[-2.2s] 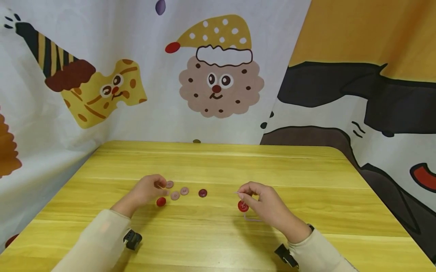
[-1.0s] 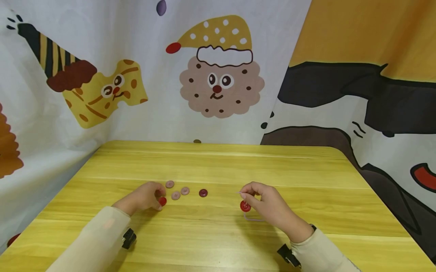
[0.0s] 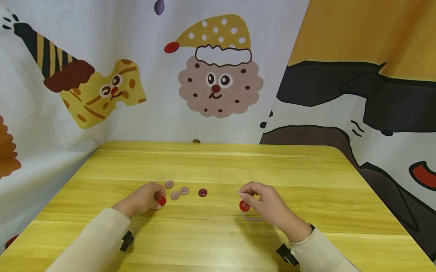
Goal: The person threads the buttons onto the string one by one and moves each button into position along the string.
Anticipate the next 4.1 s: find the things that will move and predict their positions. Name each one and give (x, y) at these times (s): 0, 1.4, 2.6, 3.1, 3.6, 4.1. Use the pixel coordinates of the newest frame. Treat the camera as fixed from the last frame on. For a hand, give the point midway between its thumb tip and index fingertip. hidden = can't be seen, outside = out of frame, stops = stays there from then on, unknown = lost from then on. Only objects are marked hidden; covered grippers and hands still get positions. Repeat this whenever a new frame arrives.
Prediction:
red button: (161, 201) (163, 194) (189, 180) (199, 181) (211, 184) (220, 185)
left hand: (163, 206) (166, 199) (191, 185) (202, 185) (213, 188) (222, 189)

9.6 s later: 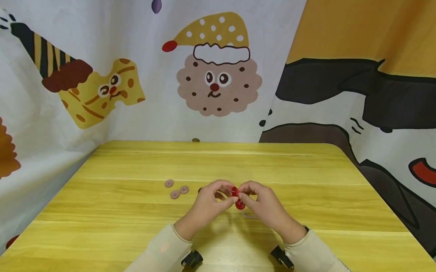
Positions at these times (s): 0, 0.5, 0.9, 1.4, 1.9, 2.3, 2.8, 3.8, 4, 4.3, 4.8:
red button: (234, 192) (234, 192) (235, 191) (235, 193) (234, 193) (235, 193) (234, 193) (234, 201) (234, 203) stops
red button: (240, 204) (240, 204) (240, 203) (240, 204) (239, 205) (232, 204) (230, 203) (236, 206) stops

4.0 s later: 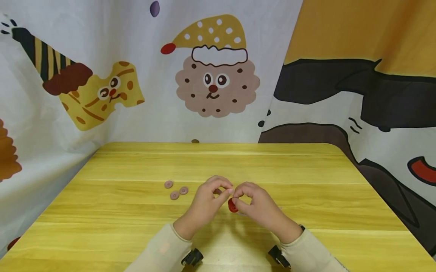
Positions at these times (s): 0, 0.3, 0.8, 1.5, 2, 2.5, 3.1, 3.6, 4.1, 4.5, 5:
left hand: (235, 192) (235, 193) (234, 193) (233, 194) (223, 189) (210, 183) (195, 178) (182, 177) (176, 177) (174, 180) (174, 185)

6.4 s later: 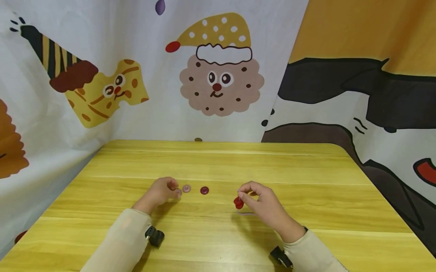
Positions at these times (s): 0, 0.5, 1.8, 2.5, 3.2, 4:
pink button: (178, 193) (178, 192) (178, 193) (179, 192) (183, 184) (191, 180)
left hand: (179, 193) (179, 195) (180, 196) (182, 195) (186, 186) (194, 183)

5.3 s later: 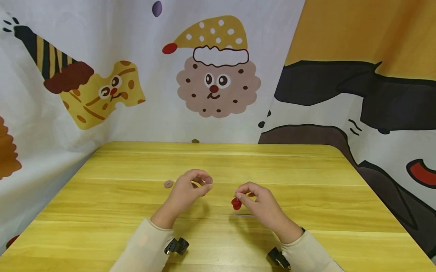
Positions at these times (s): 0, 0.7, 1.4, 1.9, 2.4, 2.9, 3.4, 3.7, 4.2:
pink button: (208, 180) (219, 183) (225, 187) (229, 188) (230, 189) (231, 190) stops
left hand: (212, 184) (223, 186) (230, 190) (233, 191) (235, 193) stops

